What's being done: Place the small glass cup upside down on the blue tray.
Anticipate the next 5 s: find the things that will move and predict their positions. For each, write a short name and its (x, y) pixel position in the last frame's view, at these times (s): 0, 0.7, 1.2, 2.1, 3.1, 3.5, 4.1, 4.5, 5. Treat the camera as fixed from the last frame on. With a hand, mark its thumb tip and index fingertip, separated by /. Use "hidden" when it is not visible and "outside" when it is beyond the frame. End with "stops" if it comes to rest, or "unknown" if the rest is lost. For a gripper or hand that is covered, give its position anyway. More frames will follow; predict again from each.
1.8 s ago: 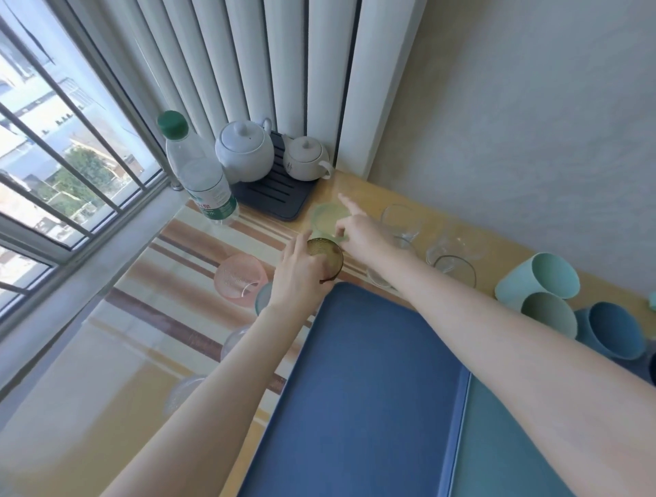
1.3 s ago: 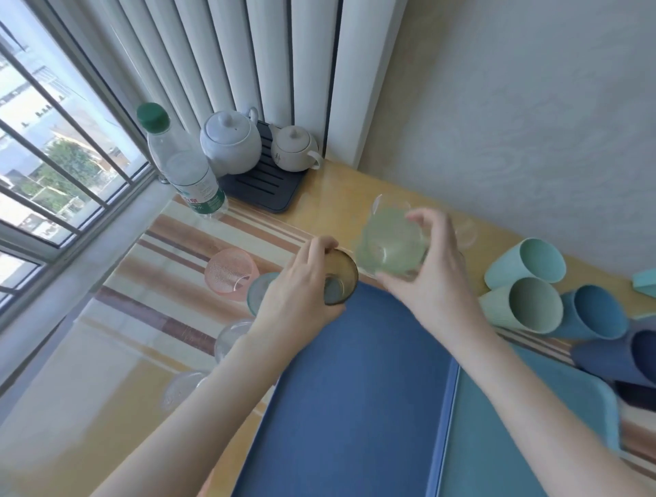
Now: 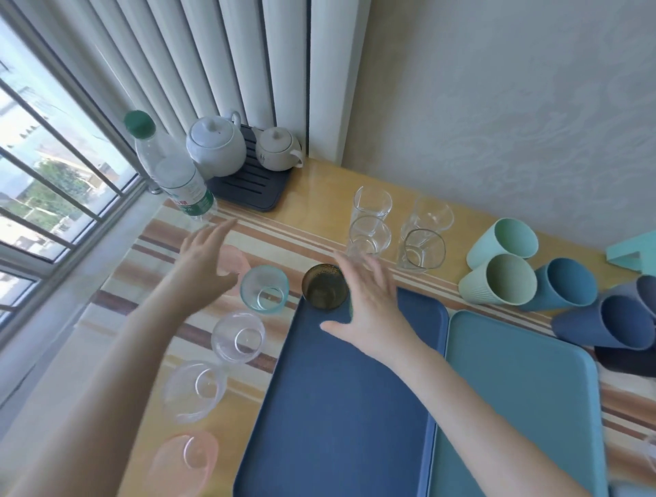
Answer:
pink translucent cup: (234, 265) (207, 249) (319, 358) (311, 347) (308, 352) stops
blue translucent cup: (264, 289) (288, 284) (372, 367) (363, 366) stops
pink translucent cup: (182, 464) (182, 464) (182, 464) (182, 464) (182, 464) (182, 464) (182, 464) (168, 478) (289, 423)
green translucent cup: hidden hidden hidden hidden outside outside outside outside (357, 436)
left hand: (233, 273)/(235, 216) (226, 280)/(203, 215) (315, 385)/(309, 326) (305, 371)/(302, 315) (341, 288)/(330, 246) (164, 428)/(154, 381) (219, 483)/(157, 430) (200, 488)/(149, 452) (297, 452)/(283, 389)
right hand: (317, 319)/(335, 247) (276, 312)/(296, 249) (350, 391)/(383, 340) (335, 394)/(379, 335) (354, 319)/(381, 261) (243, 466)/(240, 411) outside outside (330, 469)/(367, 418)

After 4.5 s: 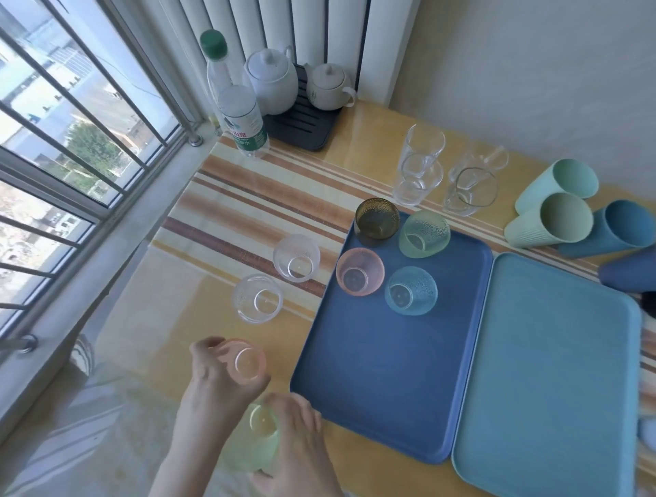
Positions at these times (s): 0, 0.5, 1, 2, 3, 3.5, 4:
pink translucent cup: (242, 363) (341, 332) (342, 325) stops
green translucent cup: (252, 438) (401, 348) (393, 351) (389, 347) stops
clear frosted cup: (257, 298) (257, 298) (257, 298) (257, 298) (257, 298) (260, 296) (274, 375)
clear frosted cup: (296, 257) (296, 257) (296, 257) (296, 257) (296, 257) (288, 257) (405, 407)
left hand: (268, 375)/(224, 343) (348, 357)/(336, 304) (343, 350)/(339, 292) (362, 355)/(324, 290) (343, 270)/(323, 229) (281, 319)/(248, 272) (300, 413)/(270, 342)
right hand: (249, 472)/(255, 403) (377, 372)/(414, 333) (371, 373)/(408, 335) (386, 379)/(427, 326) (392, 295)/(434, 244) (285, 273)/(292, 224) (378, 442)/(411, 354)

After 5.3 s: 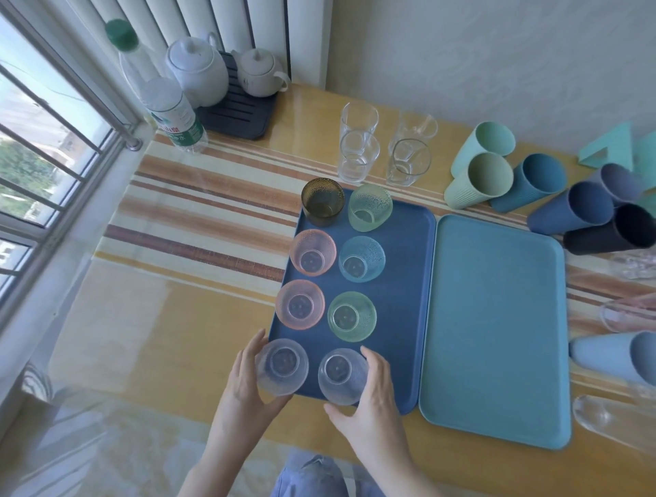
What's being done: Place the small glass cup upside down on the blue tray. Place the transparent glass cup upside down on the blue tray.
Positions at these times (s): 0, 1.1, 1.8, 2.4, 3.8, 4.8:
square glass with dark rim: (408, 162) (408, 162) (408, 162) (410, 159) (428, 214) (423, 213)
round faceted clear glass: (414, 129) (414, 129) (414, 129) (421, 126) (425, 292) (419, 277)
left hand: (294, 396)/(266, 334) (285, 297)/(281, 285) (351, 132)/(356, 109) (395, 118)/(432, 88) (396, 324)/(422, 271) (409, 312)/(425, 253)
right hand: (323, 403)/(356, 347) (366, 312)/(368, 298) (430, 141)/(427, 120) (405, 179)/(442, 145) (413, 239)/(428, 198) (419, 240)/(415, 197)

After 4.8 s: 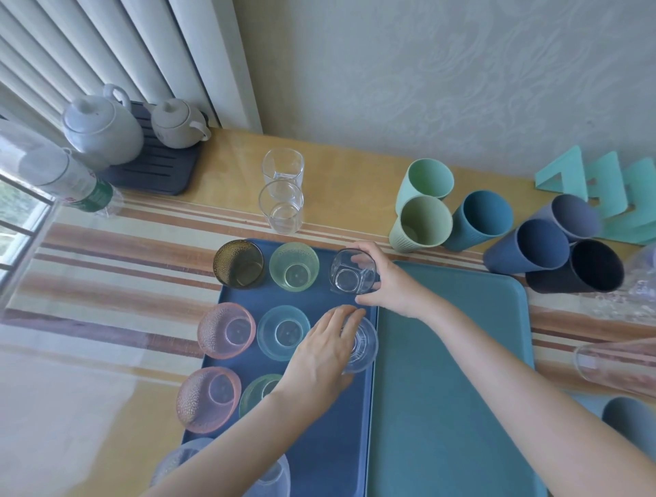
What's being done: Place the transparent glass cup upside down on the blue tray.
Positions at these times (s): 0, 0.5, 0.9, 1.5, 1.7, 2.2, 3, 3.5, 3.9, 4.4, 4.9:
round clear glass: (282, 206) (282, 206) (282, 206) (282, 206) (282, 206) (284, 203) (284, 186) (291, 346) outside (343, 489) (339, 478)
square clear glass: (283, 168) (283, 168) (283, 168) (283, 168) (283, 168) (284, 167) (296, 142) (383, 277) (389, 448) (345, 418) (343, 412)
left hand: (345, 389)/(359, 318) (359, 385)/(363, 307) (322, 285)/(329, 234) (349, 299)/(366, 245) (342, 247)/(340, 203) (297, 234)/(262, 193) (299, 214)/(275, 177) (319, 388)/(289, 306) outside outside/(333, 441) outside/(316, 472)
right hand: (355, 299)/(348, 250) (363, 302)/(348, 244) (349, 386)/(369, 315) (328, 370)/(357, 322) (374, 358)/(381, 297) (296, 186)/(304, 138) (300, 178)/(297, 126) (378, 319)/(379, 234) (386, 484)/(381, 411) (350, 445)/(340, 386) (345, 441)/(354, 378)

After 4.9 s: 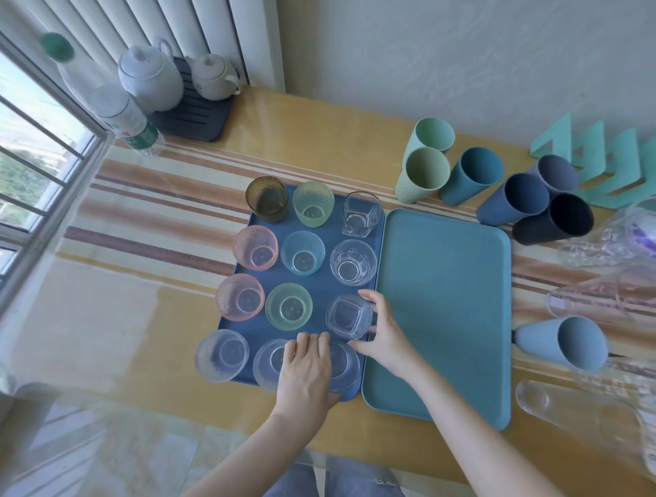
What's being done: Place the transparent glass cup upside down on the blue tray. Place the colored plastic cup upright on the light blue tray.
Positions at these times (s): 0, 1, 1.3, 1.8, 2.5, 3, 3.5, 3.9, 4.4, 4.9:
blue translucent cup: (302, 253) (302, 253) (302, 253) (302, 253) (302, 253) (302, 253) (311, 250) (311, 249) (321, 252) (332, 256)
clear frosted cup: (271, 365) (271, 365) (286, 360) stops
left hand: (336, 424)/(324, 361) (284, 415)/(270, 350) (284, 398)/(274, 344) (297, 348)/(276, 305) (299, 333)/(282, 286) (312, 312)/(279, 270) (326, 263)/(303, 213) (330, 268)/(300, 213) (409, 202)/(391, 144) (446, 185)/(413, 142)
right hand: (348, 340)/(358, 294) (317, 403)/(350, 347) (323, 394)/(347, 350) (354, 346)/(378, 309) (328, 330)/(355, 292) (337, 318)/(373, 286) (328, 276)/(366, 237) (324, 277)/(371, 238) (456, 173)/(476, 142) (408, 143)/(433, 118)

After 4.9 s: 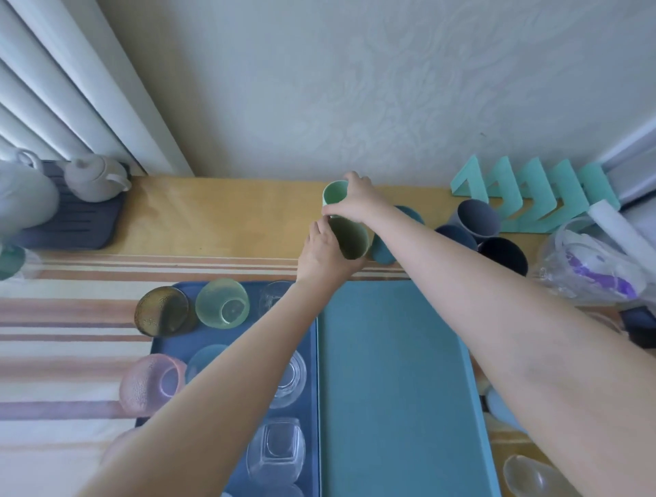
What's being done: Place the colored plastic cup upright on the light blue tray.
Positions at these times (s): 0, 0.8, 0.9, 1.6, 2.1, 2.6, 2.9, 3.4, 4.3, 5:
olive green plastic tumbler: (348, 238) (352, 280) (352, 278) (354, 291) (350, 298) (353, 298) (354, 299) (348, 300) stops
mint green plastic tumbler: (337, 196) (397, 354) (376, 357) (349, 358) (351, 359) (353, 372) (353, 373) (353, 371) (351, 374) (348, 377)
left hand: (369, 255)/(325, 213) (359, 311)/(354, 248) (358, 309)/(350, 247) (368, 323)/(352, 259) (365, 308)/(353, 249) (360, 321)/(363, 266) (359, 322)/(365, 266) (331, 285)/(340, 251) (352, 331)/(361, 262) (405, 257)/(395, 197)
right hand: (320, 214)/(343, 181) (378, 372)/(407, 312) (356, 375)/(388, 319) (326, 382)/(367, 322) (331, 390)/(368, 335) (335, 402)/(364, 356) (335, 405)/(363, 355) (337, 410)/(359, 350) (346, 409)/(359, 358) (423, 254)/(479, 228)

